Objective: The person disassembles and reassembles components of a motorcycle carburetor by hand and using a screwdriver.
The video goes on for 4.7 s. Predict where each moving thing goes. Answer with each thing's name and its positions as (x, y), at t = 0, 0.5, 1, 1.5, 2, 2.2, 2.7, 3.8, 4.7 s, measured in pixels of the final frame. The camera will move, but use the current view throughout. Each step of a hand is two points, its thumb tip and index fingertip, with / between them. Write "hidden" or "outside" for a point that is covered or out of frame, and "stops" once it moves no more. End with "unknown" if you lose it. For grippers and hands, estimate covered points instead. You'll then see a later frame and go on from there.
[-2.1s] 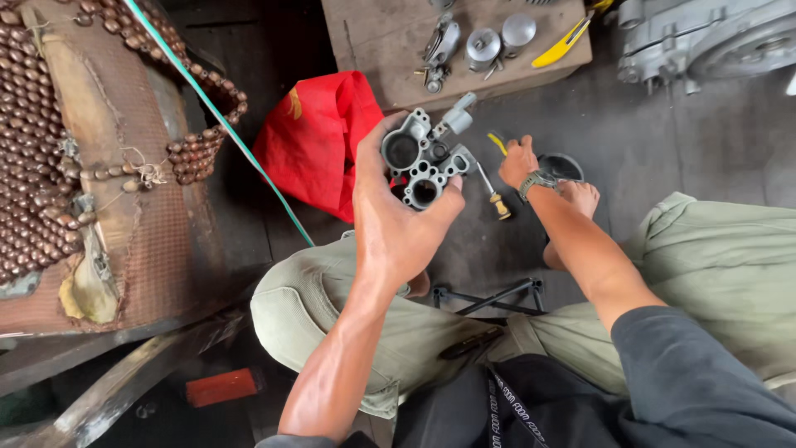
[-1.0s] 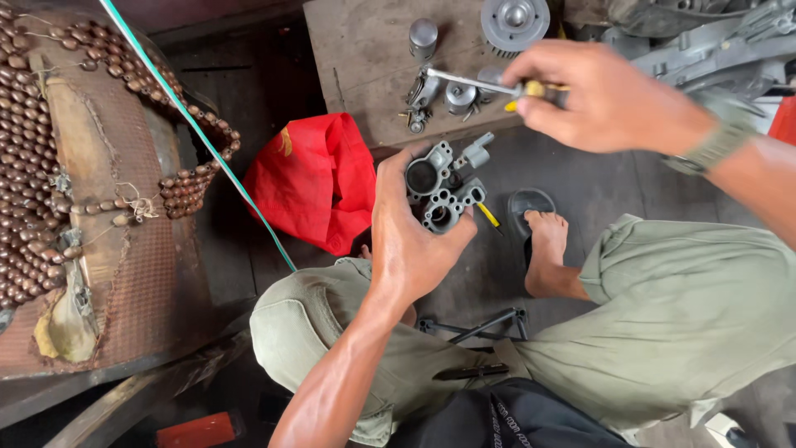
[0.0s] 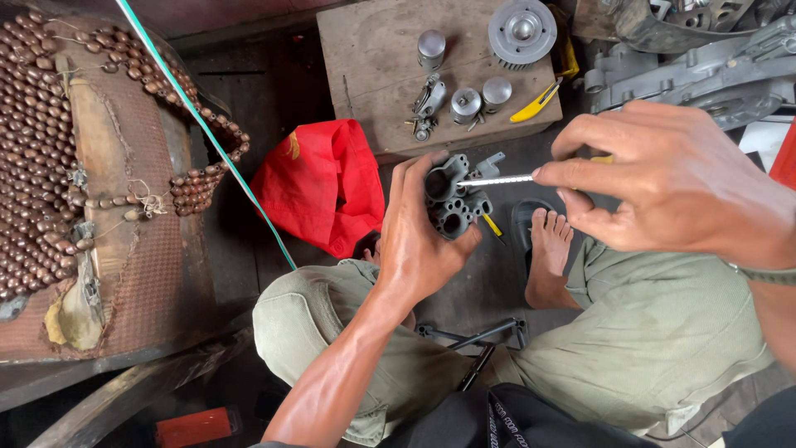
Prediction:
gray metal carburetor body: (456, 194) (461, 202) (467, 206) (470, 211) (472, 214) (471, 208) (476, 227) (468, 213) (465, 218)
yellow-handled screwdriver: (547, 175) (555, 190) (557, 199) (522, 201) (507, 165) (500, 159) (444, 205) (488, 155) (498, 180)
left hand: (472, 226)/(443, 154) (477, 229)/(449, 158) (481, 238)/(449, 157) (480, 239)/(446, 157) (489, 242)/(458, 162) (489, 235)/(471, 157) (491, 234)/(479, 193) (492, 230)/(474, 159) (488, 234)/(472, 159)
right hand: (557, 182)/(545, 176) (564, 206)/(572, 201) (559, 216)/(585, 221) (571, 218)/(579, 232) (527, 198)/(520, 128) (539, 182)/(509, 103) (504, 203)/(471, 189) (503, 194)/(479, 188) (485, 212)/(495, 193)

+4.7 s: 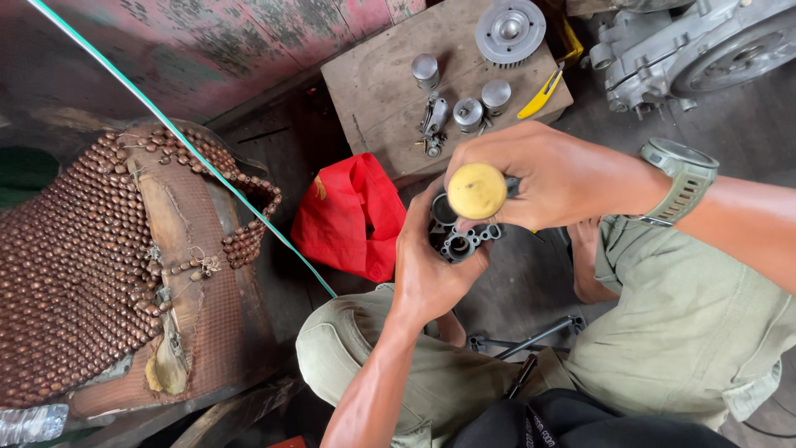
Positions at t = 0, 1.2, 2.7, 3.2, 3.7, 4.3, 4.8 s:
gray metal carburetor body: (456, 233) (453, 234) (477, 255) (455, 237) (455, 239) (426, 217) (388, 214)
yellow-handled screwdriver: (476, 193) (484, 208) (518, 229) (504, 219) (494, 212) (499, 140) (473, 176)
left hand: (482, 243)/(451, 178) (483, 248)/(450, 182) (506, 269)/(469, 223) (505, 256)/(456, 207) (500, 257)/(454, 213) (456, 233)/(409, 199) (414, 223)/(363, 194)
right hand: (458, 228)/(465, 208) (485, 213)/(445, 204) (473, 252)/(455, 231) (456, 233)/(462, 217) (448, 227)/(460, 210) (444, 161)/(448, 147) (469, 192)/(475, 177)

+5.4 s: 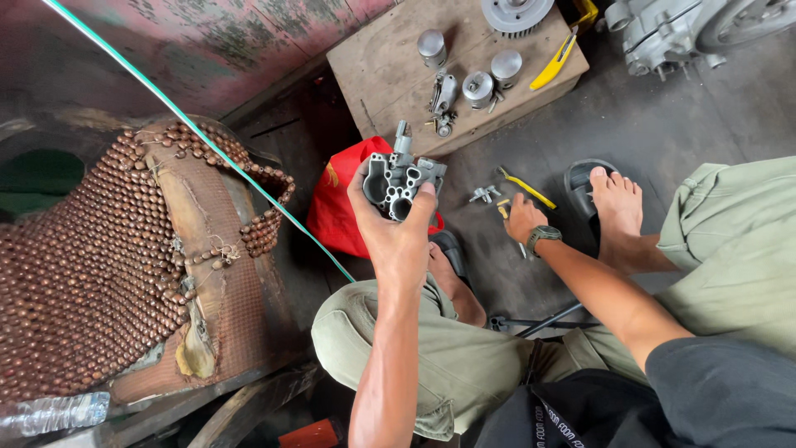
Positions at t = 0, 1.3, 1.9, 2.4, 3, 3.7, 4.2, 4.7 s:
dark throttle slide with needle: (444, 121) (444, 121) (444, 121) (443, 117) (487, 108) hidden hidden (460, 76)
small silver slide with wire: (496, 98) (496, 98) (496, 98) (496, 98) hidden hidden hidden (514, 99)
left hand: (427, 190)/(371, 162) (418, 189)/(374, 164) (423, 192)/(374, 171) (416, 193)/(369, 173) (420, 197)/(371, 170) (418, 187)/(366, 151) (422, 188)/(382, 148) (433, 207)/(383, 163)

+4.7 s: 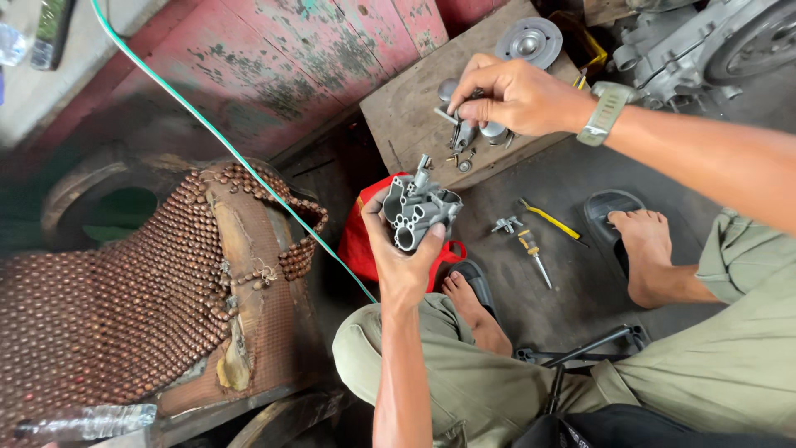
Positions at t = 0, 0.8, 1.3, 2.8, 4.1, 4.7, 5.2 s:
gray metal carburetor body: (418, 208) (432, 171) (444, 175) (451, 192) (429, 213) (452, 178) (461, 182)
dark throttle slide with needle: (453, 118) (536, 178) (537, 209) (528, 304) (495, 324) (526, 232) (525, 229)
left hand: (437, 228)/(396, 191) (417, 192)/(411, 146) (430, 194)/(420, 144) (423, 215)/(414, 186) (473, 235)/(402, 222) (491, 204)/(428, 189) (501, 213)/(425, 189)
right hand: (463, 113)/(453, 114) (519, 180)/(501, 190) (520, 199)/(506, 208) (514, 237)/(506, 245) (507, 249)/(493, 219) (524, 214)/(520, 186) (529, 214)/(530, 187)

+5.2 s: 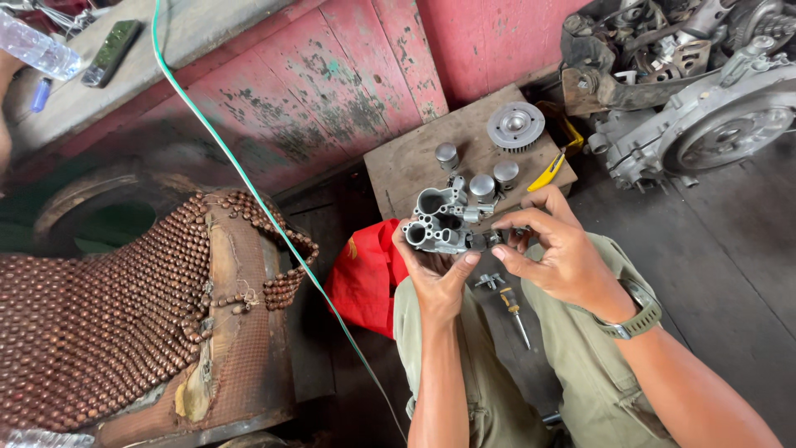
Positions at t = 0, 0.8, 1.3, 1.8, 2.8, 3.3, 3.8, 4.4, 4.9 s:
gray metal carburetor body: (443, 219) (429, 232) (426, 235) (421, 240) (424, 235) (423, 233) (425, 238) (443, 230) (441, 233)
dark throttle slide with needle: (485, 239) (478, 255) (474, 261) (471, 265) (467, 261) (465, 251) (468, 255) (477, 247) (471, 248)
small silver slide with wire: hidden hidden hidden hidden hidden (515, 230) (502, 253) (491, 248) (487, 249)
left hand: (476, 249)/(411, 223) (468, 263)/(401, 234) (457, 266)/(398, 235) (454, 274)/(394, 241) (452, 271)/(400, 238) (453, 267)/(397, 236) (459, 268)/(401, 240) (472, 264)/(416, 234) (468, 266)/(417, 240)
right hand: (500, 251)/(501, 227) (492, 262)/(497, 239) (487, 268)/(493, 247) (486, 275)/(493, 255) (481, 267)/(486, 248) (519, 253)/(504, 247) (513, 259)/(497, 235) (502, 254)/(493, 232) (490, 260)/(492, 232)

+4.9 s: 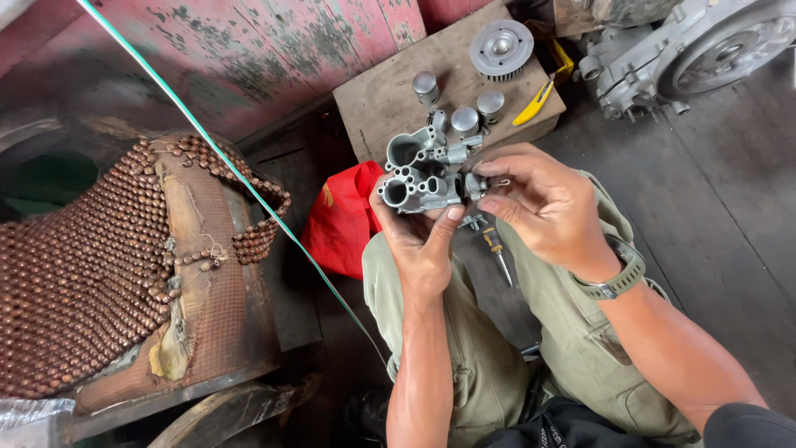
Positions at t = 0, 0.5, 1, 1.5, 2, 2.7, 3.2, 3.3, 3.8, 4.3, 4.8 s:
gray metal carburetor body: (424, 172) (433, 180) (463, 179) (470, 182) (471, 194) (469, 190) (463, 199) (459, 200) (460, 198) stops
small silver slide with wire: (478, 185) (480, 189) (514, 187) (522, 188) (514, 198) (512, 196) (505, 198) (499, 198) stops
left hand: (455, 207)/(397, 181) (457, 211)/(393, 179) (486, 220)/(418, 161) (507, 209)/(438, 165) (505, 214)/(456, 171) (505, 215)/(483, 182) (500, 217)/(474, 185) (498, 219)/(472, 186) (494, 216)/(472, 184) (496, 211)/(473, 181) (496, 212)/(479, 182)
right hand: (481, 199)/(483, 166) (478, 203)/(480, 176) (508, 200)/(508, 172) (513, 206)/(512, 179) (506, 212)/(501, 186) (528, 205)/(507, 179) (522, 203)/(510, 193) (521, 201)/(508, 197) (509, 200)/(502, 196) (506, 200)/(500, 185) (504, 199)/(490, 199)

